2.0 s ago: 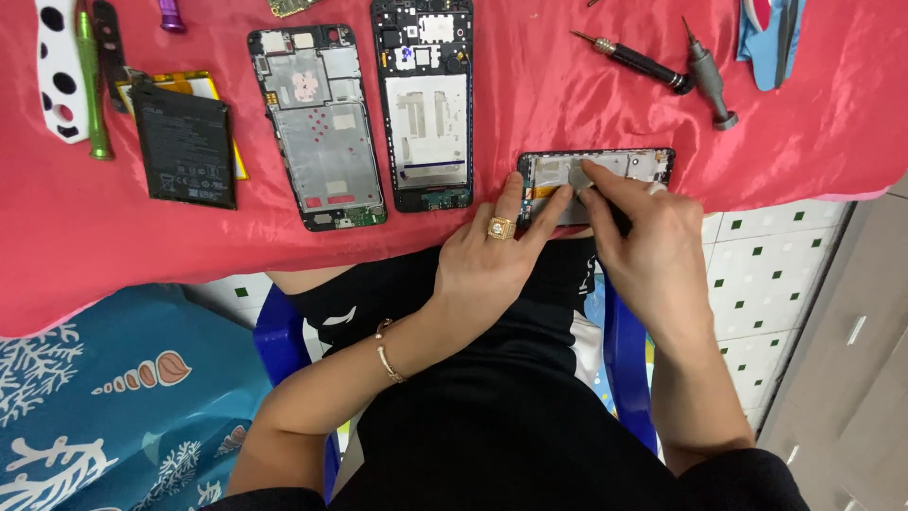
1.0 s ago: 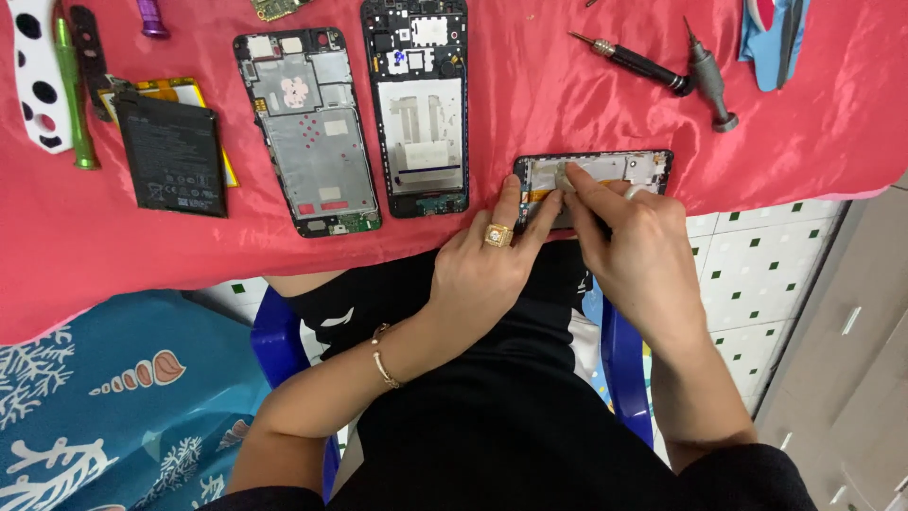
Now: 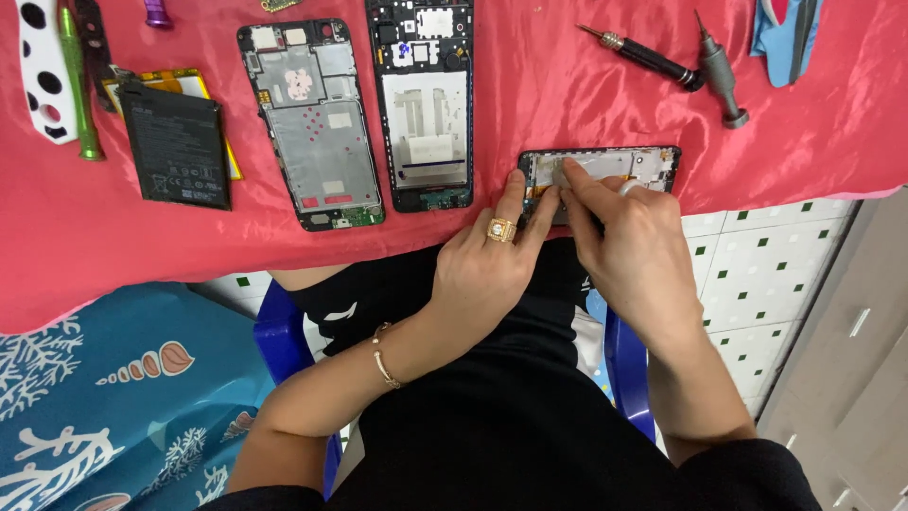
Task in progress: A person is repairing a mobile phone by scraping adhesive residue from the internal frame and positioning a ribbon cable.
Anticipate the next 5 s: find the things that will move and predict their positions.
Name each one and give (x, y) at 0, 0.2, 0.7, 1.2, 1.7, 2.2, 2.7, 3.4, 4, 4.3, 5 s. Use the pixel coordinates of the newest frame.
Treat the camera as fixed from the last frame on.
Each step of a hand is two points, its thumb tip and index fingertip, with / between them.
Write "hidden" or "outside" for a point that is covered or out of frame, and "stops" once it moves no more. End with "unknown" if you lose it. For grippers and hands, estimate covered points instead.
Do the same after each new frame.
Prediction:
metal scraper with black handle: (585, 204) (583, 206) (582, 206) (575, 203) (571, 204) (576, 209) (593, 265) (643, 253) (647, 221) (634, 208) (599, 202)
left hand: (524, 216)/(552, 190) (526, 217)/(549, 191) (519, 218)/(548, 191) (519, 216)/(543, 191) (510, 221)/(539, 194) (522, 230)/(530, 203) (558, 273)/(561, 222) outside (620, 129)/(595, 92) (558, 229)/(566, 198) (534, 216)/(575, 194)
right hand: (569, 197)/(560, 170) (566, 199)/(558, 169) (564, 197)/(554, 171) (561, 197)/(548, 171) (555, 199)/(545, 176) (567, 201)/(560, 166) (579, 279)/(581, 251) (626, 259)/(629, 235) (655, 220)/(647, 198) (635, 207)/(619, 174) (594, 200)/(582, 168)

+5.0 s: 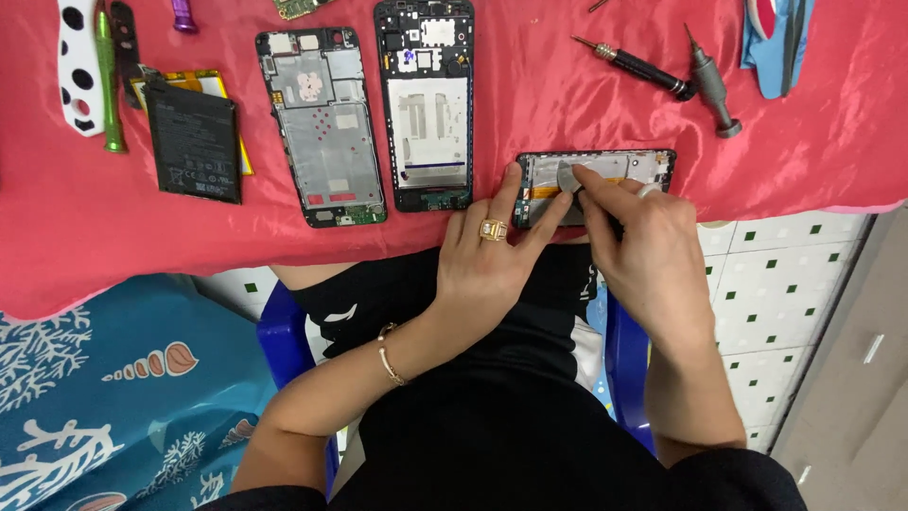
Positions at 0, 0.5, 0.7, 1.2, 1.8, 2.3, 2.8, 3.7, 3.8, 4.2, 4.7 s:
metal scraper with black handle: (590, 200) (586, 199) (579, 201) (587, 199) (579, 198) (576, 199) (570, 197) (643, 226) (654, 223) (650, 204) (635, 199)
left hand: (528, 214)/(567, 191) (520, 215)/(562, 192) (508, 210)/(553, 189) (526, 212)/(567, 190) (525, 211)/(558, 187) (516, 214)/(554, 188) (512, 221)/(544, 191) (570, 177)/(549, 190) (602, 118)/(565, 126) (604, 113)/(602, 96) (590, 163)/(584, 160)
right hand: (585, 198)/(574, 168) (580, 196)/(569, 166) (572, 197)/(558, 168) (584, 196)/(570, 165) (571, 192)/(566, 166) (567, 192)/(559, 165) (560, 191)/(546, 167) (642, 231)/(643, 205) (645, 224)/(656, 181) (646, 206)/(643, 186) (632, 200)/(629, 178)

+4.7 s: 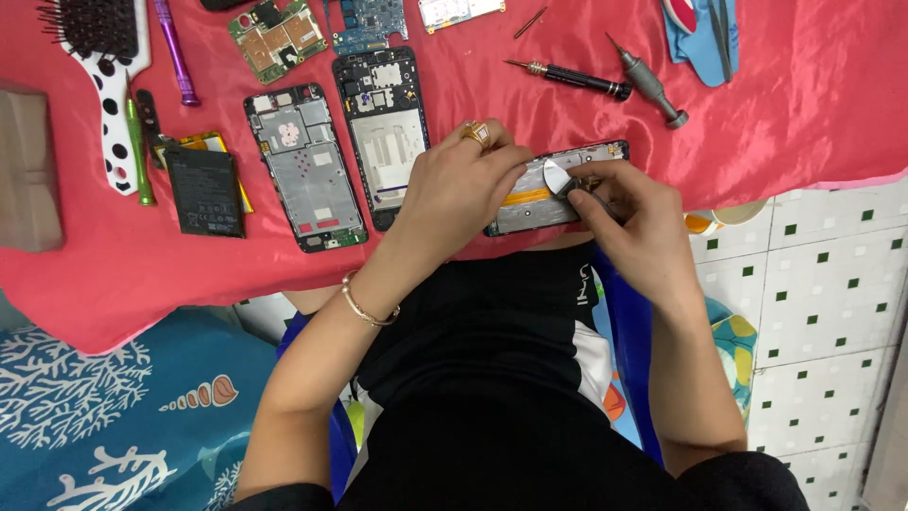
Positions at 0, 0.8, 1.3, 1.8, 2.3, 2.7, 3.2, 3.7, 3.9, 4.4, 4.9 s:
metal scraper with black handle: (576, 192) (593, 214) (603, 215) (603, 212) (558, 209) (538, 202) (528, 208) (519, 210) (518, 211) (512, 212) (510, 211)
phone frame with orange ribbon cable: (556, 189) (556, 194) (553, 200) (553, 200) (547, 193) (543, 190) (537, 191) stops
left hand: (525, 163)/(523, 162) (520, 148)/(543, 154) (542, 128)/(539, 127) outside (497, 230)/(482, 193) (499, 227)/(486, 198) (479, 226)/(495, 196) (475, 227)/(490, 198) stops
right hand: (573, 193)/(567, 173) (592, 215)/(588, 175) (601, 217)/(599, 176) (598, 221)/(597, 178) (549, 220)/(544, 179) (533, 209)/(527, 170) (525, 210)/(522, 173) (517, 211)/(513, 175) (516, 214)/(511, 176) (510, 214)/(508, 177) (507, 217)/(505, 178)

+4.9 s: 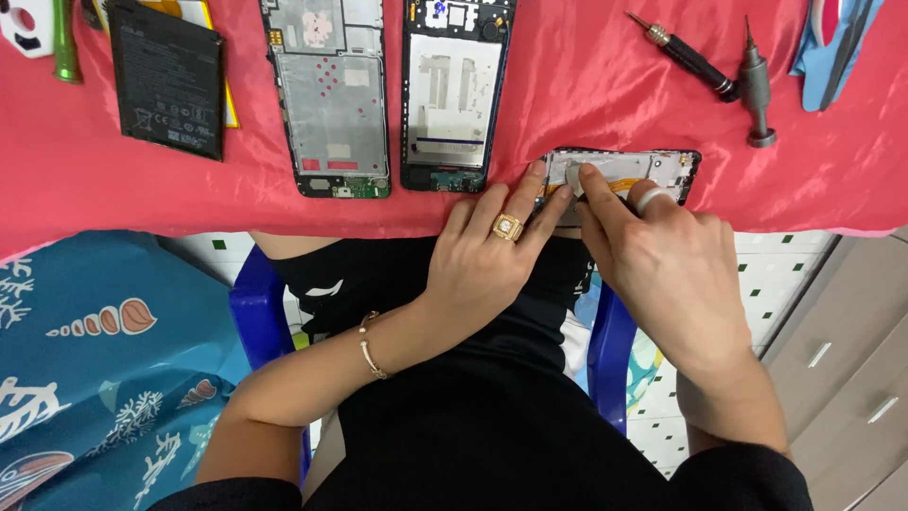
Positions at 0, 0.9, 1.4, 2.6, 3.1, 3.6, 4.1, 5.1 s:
metal scraper with black handle: (587, 204) (580, 204) (599, 204) (610, 220) stops
left hand: (538, 219)/(567, 189) (530, 219)/(558, 185) (534, 215)/(567, 193) (561, 224)/(592, 197) stops
right hand: (582, 211)/(592, 164) (581, 207)/(582, 161) (589, 210)/(581, 167) (604, 225)/(615, 179) stops

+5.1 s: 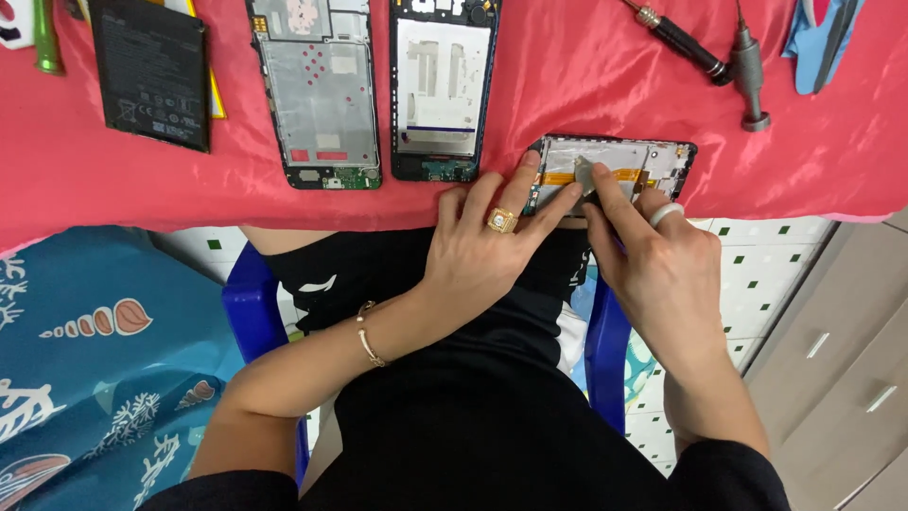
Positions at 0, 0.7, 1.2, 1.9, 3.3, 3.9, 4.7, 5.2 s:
metal scraper with black handle: (597, 203) (594, 204) (590, 204) (577, 202) (593, 203) (624, 272) (668, 229) (625, 203)
left hand: (547, 209)/(578, 184) (541, 208)/(572, 185) (536, 208)/(569, 185) (527, 209)/(556, 184) (532, 199)/(562, 174) (557, 237)/(584, 226) unknown
right hand: (592, 210)/(602, 161) (593, 206)/(594, 158) (588, 206)/(592, 163) (576, 208)/(577, 163) (588, 206)/(593, 166) (614, 280)/(589, 241) (644, 226)/(649, 183) (617, 207)/(627, 158)

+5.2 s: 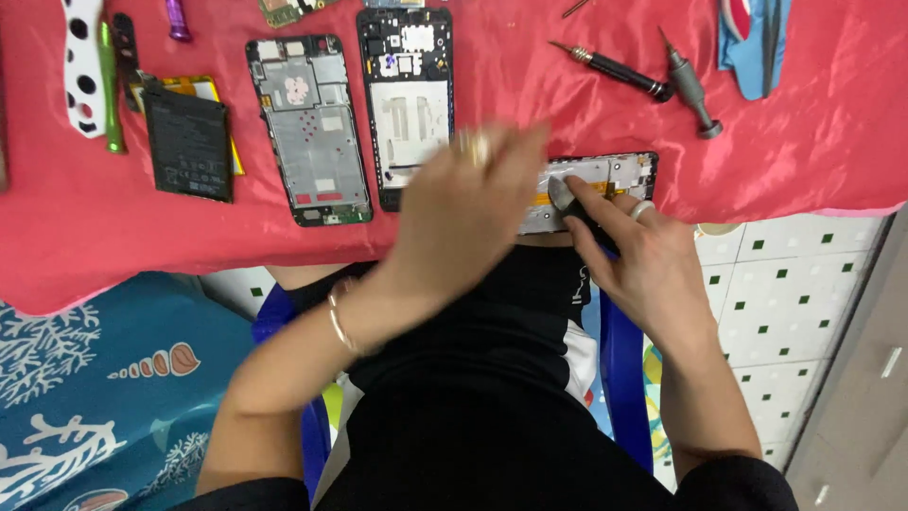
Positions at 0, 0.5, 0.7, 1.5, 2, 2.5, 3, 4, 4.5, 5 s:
metal scraper with black handle: (579, 216) (578, 224) (586, 241) (582, 216) (570, 211) (560, 214) (557, 216) (557, 215) (547, 219) (539, 216)
left hand: (534, 149)/(537, 130) (533, 239)/(512, 188) (544, 245)/(539, 192) (512, 222)/(512, 202) (505, 229)/(543, 200) (503, 233)/(537, 201) (501, 234)/(534, 204) (504, 238)/(532, 205) (501, 246)/(519, 206) (494, 249)/(511, 208)
right hand: (573, 219)/(573, 176) (585, 230)/(566, 198) (601, 242)/(564, 216) (572, 218)/(573, 182) (563, 212)/(564, 172) (551, 214)/(554, 172) (551, 217)/(550, 174) (550, 216)/(552, 178) (540, 218)/(542, 179) (530, 220)/(535, 180)

